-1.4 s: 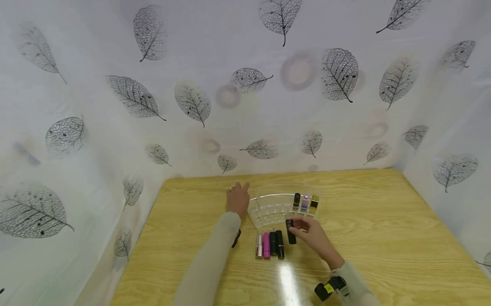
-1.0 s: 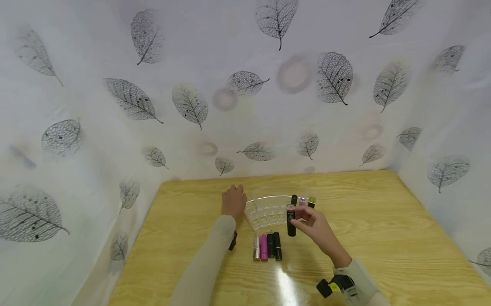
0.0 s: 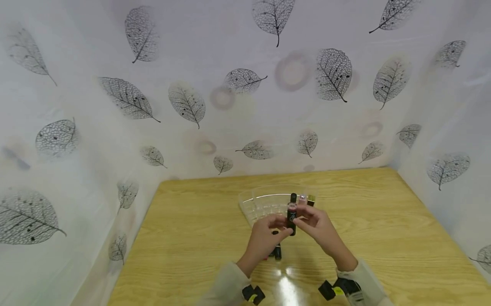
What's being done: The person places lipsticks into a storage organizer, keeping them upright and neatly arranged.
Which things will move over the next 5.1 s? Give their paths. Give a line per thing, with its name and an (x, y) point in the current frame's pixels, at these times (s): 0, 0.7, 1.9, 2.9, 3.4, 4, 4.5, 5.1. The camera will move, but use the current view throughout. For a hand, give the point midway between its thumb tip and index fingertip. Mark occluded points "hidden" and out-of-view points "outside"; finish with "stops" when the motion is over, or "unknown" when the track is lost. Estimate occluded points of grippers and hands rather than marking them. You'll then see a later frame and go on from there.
black lipstick with clear pinkish top: (292, 219) (292, 220) (287, 219) (291, 189) (287, 187) (283, 194) (282, 197) (284, 200)
left hand: (292, 227) (286, 223) (286, 201) (243, 191) stops
right hand: (292, 214) (290, 218) (286, 219) (288, 192) (285, 192) (282, 197) (281, 201) (282, 203)

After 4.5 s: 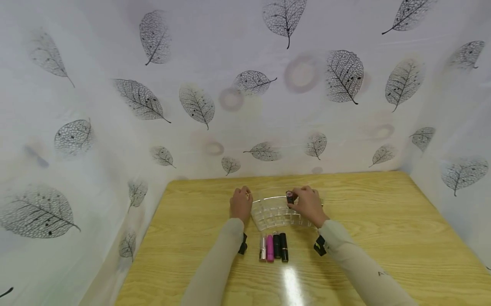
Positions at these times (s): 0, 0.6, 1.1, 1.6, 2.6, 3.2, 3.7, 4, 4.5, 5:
black lipstick with gold band: (284, 247) (284, 247) (284, 247) (284, 247) (285, 247) (291, 248) (292, 242) (293, 235) (297, 221) (300, 210)
left hand: (250, 194) (250, 194) (250, 194) (250, 194) (250, 194) (250, 194) (250, 194) (250, 194) (250, 193) (286, 209)
right hand: (289, 203) (290, 205) (294, 195) (293, 220) (285, 238) (288, 244) (290, 236) (291, 229) (295, 214) (300, 203)

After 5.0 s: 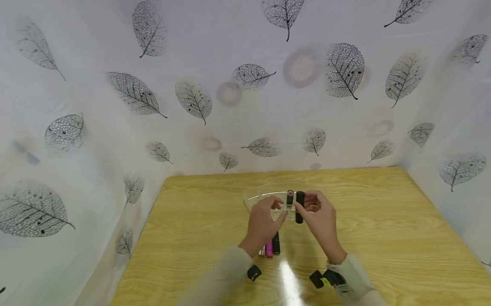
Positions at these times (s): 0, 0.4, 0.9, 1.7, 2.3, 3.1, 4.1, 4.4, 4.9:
black lipstick with gold band: (299, 207) (297, 207) (296, 210) (294, 210) (292, 194) (282, 188) (281, 197) stops
left hand: (284, 206) (298, 216) (296, 215) (290, 213) (250, 185) (248, 190) stops
right hand: (299, 200) (297, 202) (297, 204) (295, 204) (293, 189) (282, 184) (280, 197) (281, 197) (282, 190)

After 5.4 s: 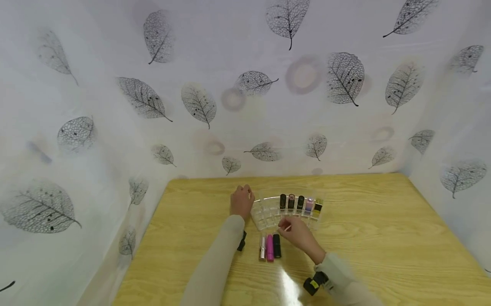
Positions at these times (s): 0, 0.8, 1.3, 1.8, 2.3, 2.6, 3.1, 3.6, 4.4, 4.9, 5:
black lipstick with clear top: (277, 245) (276, 245) (285, 242) (285, 225) (288, 219) (289, 221) (292, 212) (293, 210) (295, 215) (293, 211) (293, 211)
left hand: (251, 194) (251, 193) (251, 194) (250, 194) (250, 194) (251, 192) (281, 205) (292, 214) (295, 217) (294, 213) (293, 213)
right hand: (279, 230) (277, 240) (283, 241) (284, 221) (288, 215) (290, 216) (293, 209) (294, 207) stops

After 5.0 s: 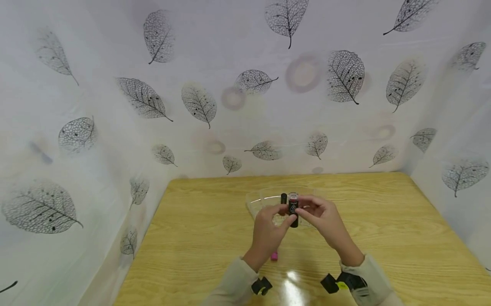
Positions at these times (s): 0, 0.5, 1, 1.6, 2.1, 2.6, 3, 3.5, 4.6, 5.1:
black lipstick with clear top: (294, 210) (292, 207) (290, 199) (280, 193) (272, 195) (272, 202) stops
bright pink lipstick: (275, 256) (275, 256) (275, 256) (275, 256) (275, 256) (275, 256) (275, 256) (275, 256) (272, 246) (279, 241)
left hand: (294, 212) (290, 209) (256, 191) (249, 193) stops
right hand: (296, 205) (294, 203) (292, 195) (281, 190) (272, 195) (272, 203) (275, 202) (279, 201) (275, 244) (279, 246)

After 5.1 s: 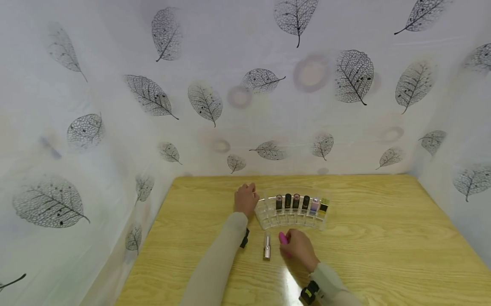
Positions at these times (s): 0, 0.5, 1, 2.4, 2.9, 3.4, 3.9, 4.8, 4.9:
bright pink lipstick: (285, 241) (286, 229) (291, 221) (273, 198) (269, 201) stops
right hand: (283, 246) (285, 231) (288, 221) (271, 197) (267, 201) (267, 201) (267, 204) (271, 220) (269, 227)

